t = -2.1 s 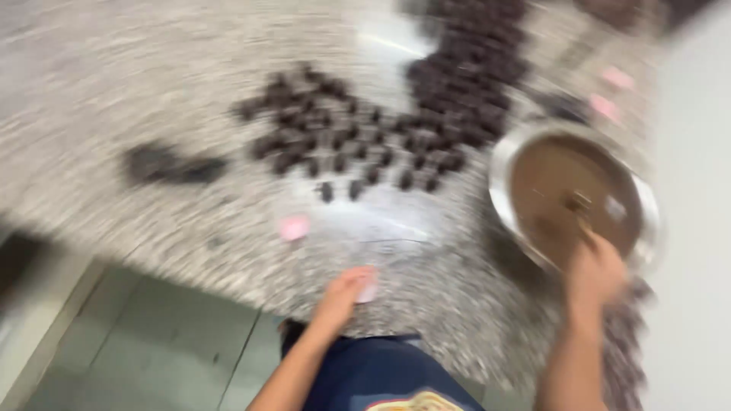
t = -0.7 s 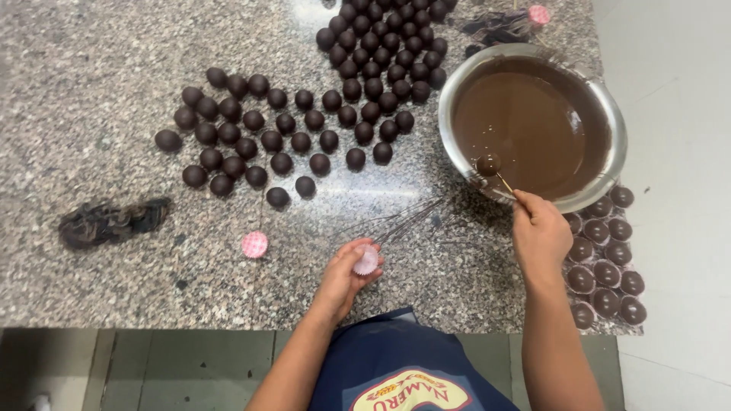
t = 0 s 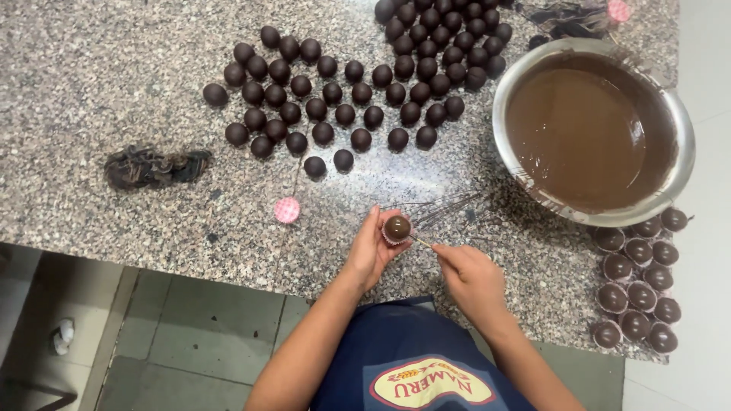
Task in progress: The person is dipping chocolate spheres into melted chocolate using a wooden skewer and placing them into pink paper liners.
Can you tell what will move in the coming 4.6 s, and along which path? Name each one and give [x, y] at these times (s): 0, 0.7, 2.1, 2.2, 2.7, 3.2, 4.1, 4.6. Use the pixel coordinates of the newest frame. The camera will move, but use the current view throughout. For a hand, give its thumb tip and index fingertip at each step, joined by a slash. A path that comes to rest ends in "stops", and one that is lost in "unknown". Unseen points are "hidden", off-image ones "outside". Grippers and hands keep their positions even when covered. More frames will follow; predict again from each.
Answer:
wooden skewer: [424, 242] [331, 252] [68, 138] [51, 116] [9, 89] outside [113, 92] [197, 152]
chocolate sphere: [396, 227] [329, 239] [102, 136] [84, 112] [49, 89] [41, 94] [45, 88] [45, 88]
pink paper liner: [395, 234] [333, 243] [101, 139] [83, 114] [50, 91] [40, 95] [43, 90] [43, 90]
left hand: [371, 209]/[400, 212] [277, 237]/[307, 225] [36, 185]/[60, 183] [27, 165]/[50, 161] outside/[4, 88] outside [1, 102]/[30, 93] [101, 150]/[110, 134]
right hand: [440, 258]/[435, 247] [348, 263]/[342, 253] [81, 143]/[81, 137] [66, 124]/[65, 118] [22, 93]/[22, 93] outside [115, 100]/[129, 103] [196, 170]/[201, 172]

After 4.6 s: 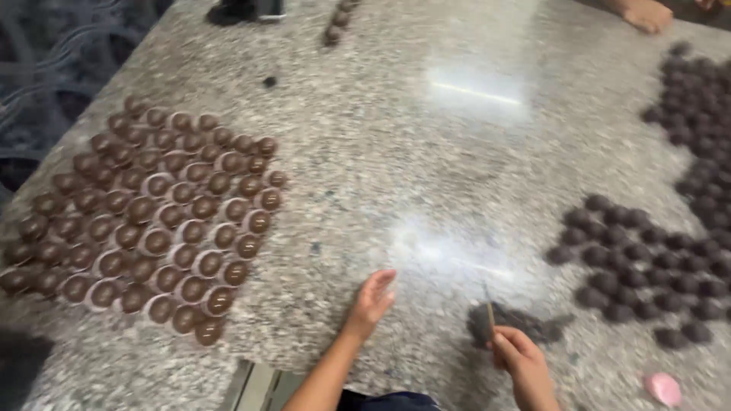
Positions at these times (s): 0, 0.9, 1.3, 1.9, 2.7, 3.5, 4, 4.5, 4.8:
wooden skewer: [490, 312] outside outside outside [685, 381] outside outside outside outside
chocolate sphere: [635, 346] [635, 346] [635, 346] [635, 346] [645, 344] outside outside outside outside
stack of pink checked liners: [662, 388] [662, 388] [662, 388] [662, 388] [662, 388] [662, 388] [604, 398] [613, 405] outside
left hand: [390, 296]/[389, 273] [417, 380]/[415, 362] [448, 389]/[439, 375] [709, 408]/[701, 381] [690, 374]/[689, 342] [637, 404]/[618, 387] [596, 393]/[578, 393] [613, 407]/[596, 402] outside/[607, 394]
right hand: [499, 338]/[490, 334] outside outside outside [703, 398]/[692, 398] outside outside outside outside

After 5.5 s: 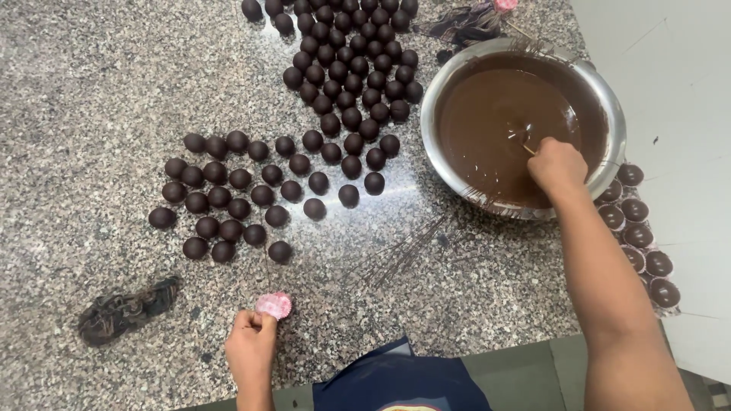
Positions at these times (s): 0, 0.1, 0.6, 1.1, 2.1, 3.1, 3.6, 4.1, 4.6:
wooden skewer: [530, 150] [526, 151] [541, 145] [533, 151] [522, 158] [526, 166] [525, 171] stops
chocolate sphere: [519, 136] [510, 140] [524, 122] [511, 125] [502, 133] [503, 139] [503, 145] [502, 153] [504, 145]
pink paper liner: [268, 306] [267, 307] [268, 311] [281, 310] [319, 314] [327, 316] [328, 320] [332, 319] [336, 322]
left hand: [266, 314]/[260, 323] [265, 316]/[260, 324] [266, 308]/[261, 301] [279, 306]/[284, 298] [316, 308]/[320, 299] [323, 311]/[328, 298] [324, 316]/[327, 299] [327, 315]/[332, 297] [330, 315]/[335, 297]
right hand: [543, 156]/[541, 152] [543, 157]/[540, 153] [549, 159]/[552, 155] [542, 164]/[546, 158] [530, 169]/[532, 164] [534, 175]/[536, 170] [533, 181]/[536, 176] stops

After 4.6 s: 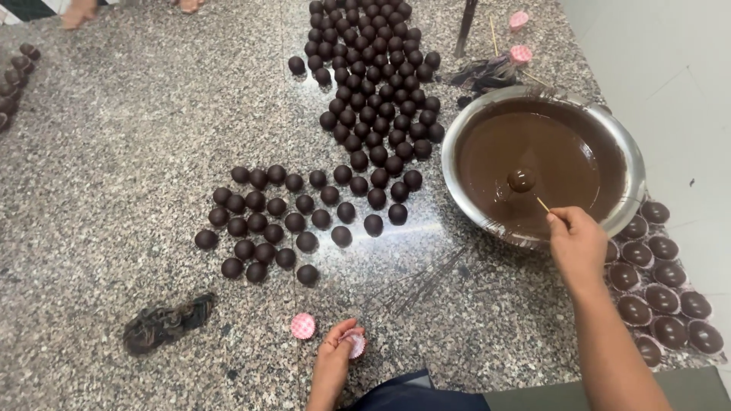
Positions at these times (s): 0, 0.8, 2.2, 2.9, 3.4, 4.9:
wooden skewer: [544, 207] [544, 210] [519, 229] [409, 310] [377, 316] [82, 336]
chocolate sphere: [521, 179] [520, 186] [494, 211] [376, 300] [347, 308] [39, 342]
pink paper liner: [354, 345] [357, 346] [368, 326] [370, 306] [352, 312] [40, 344]
left hand: [350, 337]/[355, 320] [353, 340]/[359, 323] [362, 321]/[371, 312] [354, 287]/[379, 288] [327, 294]/[356, 290] outside
right hand: [552, 215]/[556, 212] [554, 221]/[557, 218] [531, 241]/[534, 236] [426, 319]/[426, 311] [392, 323]/[393, 317] [88, 337]/[93, 330]

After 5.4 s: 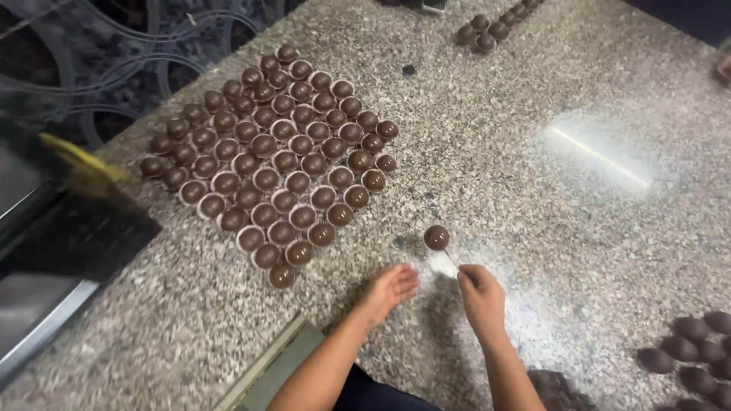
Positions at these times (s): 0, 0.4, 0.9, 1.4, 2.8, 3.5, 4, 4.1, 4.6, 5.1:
wooden skewer: [452, 261] [429, 198] [395, 173] [389, 170] outside outside outside outside outside outside
chocolate sphere: [436, 237] [414, 177] [381, 156] [373, 156] [406, 157] stops
pink paper liner: [436, 241] [414, 179] [381, 158] [373, 157] [404, 158] stops
dark crumpled cloth: [560, 392] [560, 392] [560, 392] [560, 392] [560, 392] outside outside outside [530, 277] [539, 383]
left hand: [396, 266]/[409, 267] [408, 209]/[420, 205] [389, 175]/[401, 167] [380, 171]/[391, 166] [479, 270]/[489, 249] outside outside outside [516, 290]/[520, 265] [495, 382]/[515, 384]
right hand: [461, 274]/[461, 268] [435, 208]/[437, 204] [402, 182]/[403, 176] [396, 178]/[398, 175] outside outside outside outside outside outside

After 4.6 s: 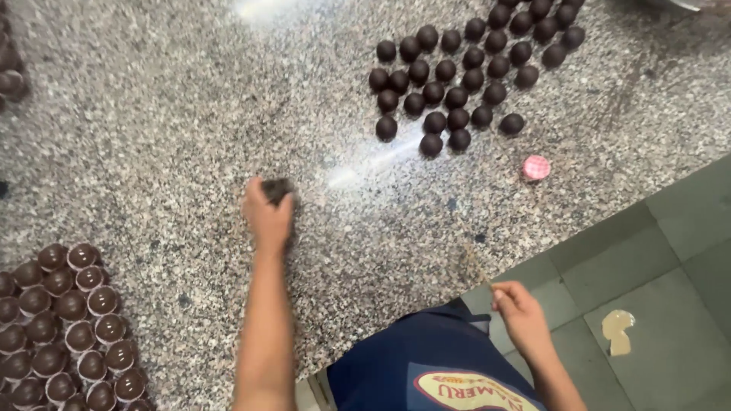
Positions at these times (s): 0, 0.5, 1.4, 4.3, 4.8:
wooden skewer: [479, 269] [499, 259] [511, 263] hidden [618, 246]
dark crumpled cloth: [275, 192] [362, 249] [267, 221] [356, 247] [356, 247]
left hand: [294, 199]/[270, 183] [365, 262]/[370, 245] [281, 250]/[276, 221] unknown
right hand: [496, 296]/[490, 291] [513, 289]/[508, 285] [518, 290]/[515, 284] unknown

